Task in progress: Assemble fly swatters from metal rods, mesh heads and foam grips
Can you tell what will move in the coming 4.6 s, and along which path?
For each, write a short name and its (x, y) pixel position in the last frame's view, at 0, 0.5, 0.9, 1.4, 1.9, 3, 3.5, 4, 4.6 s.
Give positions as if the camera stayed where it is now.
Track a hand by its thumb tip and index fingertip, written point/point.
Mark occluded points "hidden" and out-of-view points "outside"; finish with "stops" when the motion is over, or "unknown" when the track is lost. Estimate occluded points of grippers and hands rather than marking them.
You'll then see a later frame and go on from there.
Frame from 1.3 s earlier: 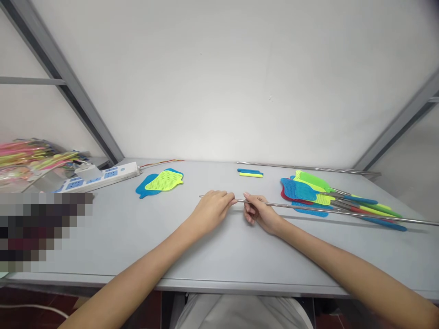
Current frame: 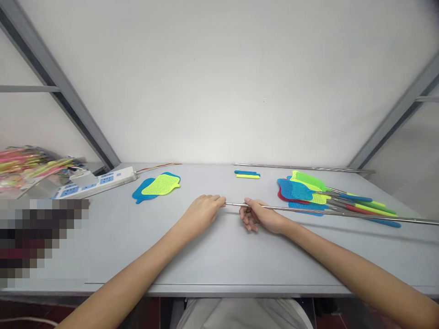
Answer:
long silver metal rod: (316, 211) (317, 205) (316, 201) (315, 194) (306, 199) (300, 199) (311, 203) (314, 206) (316, 202)
left hand: (211, 208)/(222, 211) (217, 212)/(224, 215) (224, 213)/(226, 217) (221, 210)/(230, 210) (226, 200)/(222, 203) (213, 193)/(209, 201) (212, 197)/(207, 205) (213, 197)/(210, 203) (218, 203)/(214, 209)
right hand: (245, 199)/(243, 220) (245, 199)/(245, 220) (245, 199)/(244, 222) (243, 196)/(241, 212) (245, 193)/(241, 207) (248, 190)/(243, 205) (247, 192)/(245, 213) (245, 193)/(243, 215) (248, 195)/(245, 215)

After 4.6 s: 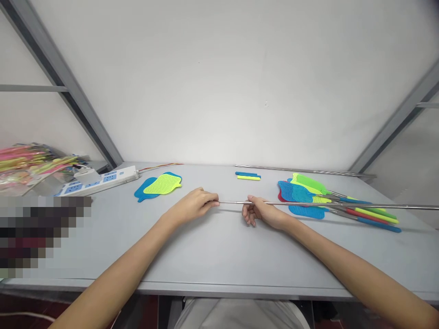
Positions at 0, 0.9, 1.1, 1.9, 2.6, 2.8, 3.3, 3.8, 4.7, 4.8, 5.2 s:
left hand: (219, 203)/(214, 210) (227, 208)/(220, 217) (226, 207)/(220, 215) (225, 200)/(221, 207) (225, 199)/(223, 206) (225, 200)/(222, 208) (227, 204)/(220, 214) (228, 206)/(220, 215) (231, 211)/(224, 220) (231, 211)/(224, 221) (230, 207)/(222, 217)
right hand: (248, 196)/(245, 216) (245, 197)/(241, 217) (245, 196)/(241, 216) (245, 194)/(240, 214) (245, 194)/(240, 215) (245, 194)/(240, 215) (246, 199)/(241, 221) (246, 202)/(239, 217) (244, 207)/(237, 221) (243, 207)/(237, 221) (242, 204)/(236, 218)

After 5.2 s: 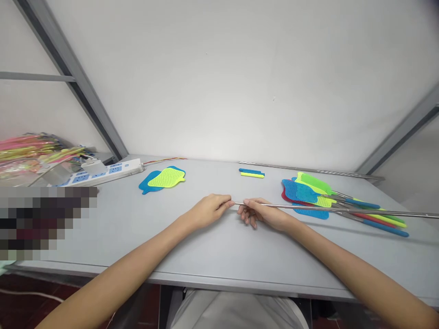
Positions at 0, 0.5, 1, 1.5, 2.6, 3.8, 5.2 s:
long silver metal rod: (322, 209) (321, 207) (310, 204) (313, 205) (323, 209) stops
left hand: (233, 203)/(225, 212) (233, 197)/(228, 206) (229, 194)/(228, 200) (226, 195)/(226, 201) (228, 205)/(222, 215) (230, 207)/(222, 216) (231, 210)/(226, 220)
right hand: (245, 201)/(239, 214) (247, 196)/(241, 210) (249, 192)/(242, 207) (250, 191)/(242, 208) (248, 197)/(241, 218) (246, 198)/(240, 219) (244, 206)/(236, 221)

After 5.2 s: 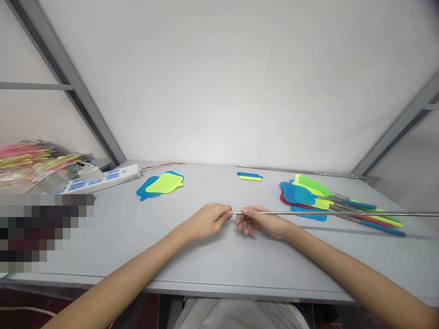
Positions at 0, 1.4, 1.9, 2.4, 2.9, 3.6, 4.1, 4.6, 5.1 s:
long silver metal rod: (322, 214) (321, 212) (314, 215) (327, 220) (328, 214) (328, 218) (325, 212) (326, 210) (328, 204)
left hand: (230, 214)/(225, 224) (232, 201)/(224, 211) (232, 198)/(222, 209) (235, 210)/(233, 227) (237, 209)/(231, 223) (235, 211)/(230, 225) (237, 211)/(226, 224) (238, 213)/(226, 226) (238, 210)/(230, 224)
right hand: (243, 210)/(235, 225) (246, 197)/(239, 215) (247, 196)/(239, 216) (243, 209)/(237, 228) (243, 205)/(237, 224) (243, 209)/(246, 226) (242, 210)/(247, 225) (243, 212)/(250, 227) (245, 207)/(254, 222)

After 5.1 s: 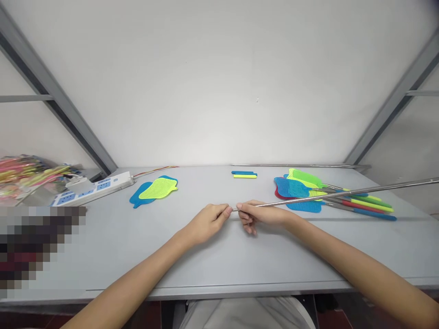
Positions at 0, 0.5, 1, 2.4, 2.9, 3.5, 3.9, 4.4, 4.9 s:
long silver metal rod: (319, 196) (318, 189) (290, 172) (284, 191) (282, 192) (282, 193) (283, 194) (282, 189) (281, 193)
left hand: (232, 209)/(225, 224) (231, 210)/(234, 219) (226, 203)/(225, 213) (229, 212)/(224, 227) (230, 217)/(223, 232) (229, 216)/(224, 233) (230, 216)/(222, 232) stops
right hand: (239, 206)/(249, 220) (239, 203)/(251, 214) (262, 171)/(268, 185) (274, 182)/(281, 191) (273, 182)/(280, 191) (273, 185)/(279, 194) (270, 187)/(276, 196) (269, 181)/(277, 191) (269, 185)/(276, 194)

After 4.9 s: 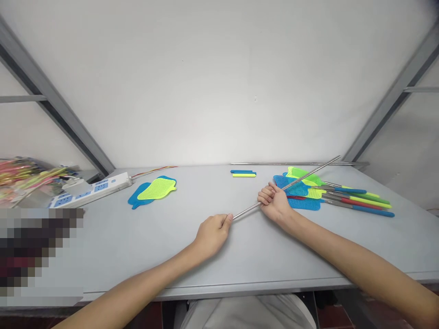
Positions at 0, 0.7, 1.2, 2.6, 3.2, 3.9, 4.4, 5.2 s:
long silver metal rod: (281, 191) (282, 192) (282, 195) (282, 179) (272, 188) (271, 195) (272, 197) (273, 198)
left hand: (232, 216)/(223, 231) (232, 217)/(223, 231) (232, 217)/(223, 232) (241, 218)/(240, 233) (247, 232)/(248, 234) (241, 223)/(235, 236) stops
right hand: (268, 184)/(275, 193) (268, 186)/(275, 196) (266, 189)/(273, 198) (264, 177)/(273, 186) (266, 178)/(273, 186) (260, 188)/(269, 197) (262, 189)/(269, 200) (261, 191)/(270, 202)

